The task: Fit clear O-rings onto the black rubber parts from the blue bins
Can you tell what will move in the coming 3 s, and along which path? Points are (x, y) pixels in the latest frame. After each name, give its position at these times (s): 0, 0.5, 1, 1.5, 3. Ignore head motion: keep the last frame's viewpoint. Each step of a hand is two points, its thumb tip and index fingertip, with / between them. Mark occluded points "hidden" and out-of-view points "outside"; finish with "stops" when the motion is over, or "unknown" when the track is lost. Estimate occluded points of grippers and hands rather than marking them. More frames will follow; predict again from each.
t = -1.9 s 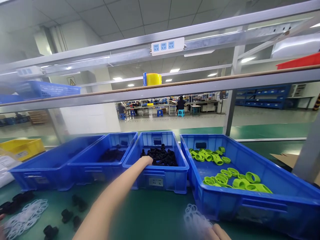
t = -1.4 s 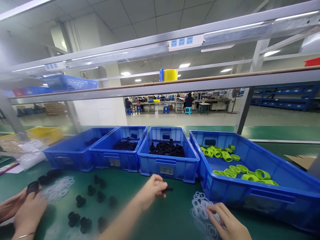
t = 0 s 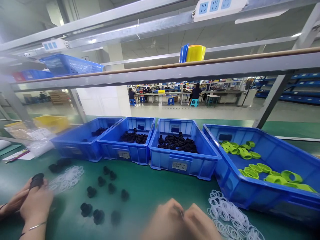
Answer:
black rubber part: (182, 213) (182, 213) (165, 190) hidden hidden
left hand: (187, 224)/(184, 214) (185, 220)/(183, 213) (165, 193)/(164, 187) (129, 179)/(130, 173) (177, 145)/(175, 145)

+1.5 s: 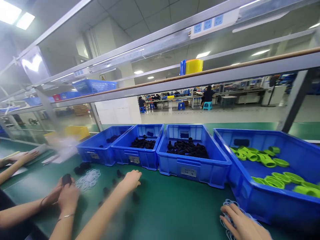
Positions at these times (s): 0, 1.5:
left hand: (139, 182)/(140, 178) (186, 151)/(184, 151)
right hand: (225, 215)/(223, 215) (232, 217)/(228, 219)

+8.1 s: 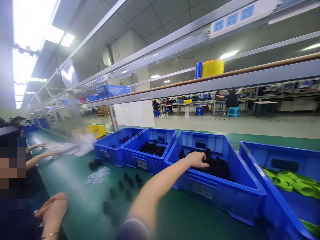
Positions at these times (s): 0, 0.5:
left hand: (214, 160)/(208, 159) outside/(196, 230)

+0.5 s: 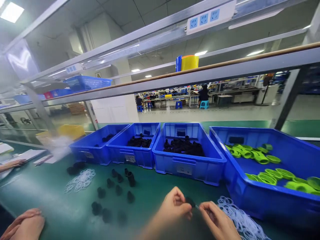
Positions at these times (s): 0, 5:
left hand: (193, 205)/(182, 200) (187, 154)/(184, 150)

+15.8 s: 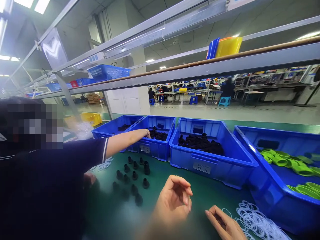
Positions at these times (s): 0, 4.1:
left hand: (196, 208)/(187, 188) (191, 215)/(194, 210)
right hand: (205, 211)/(212, 225) (191, 232)/(187, 216)

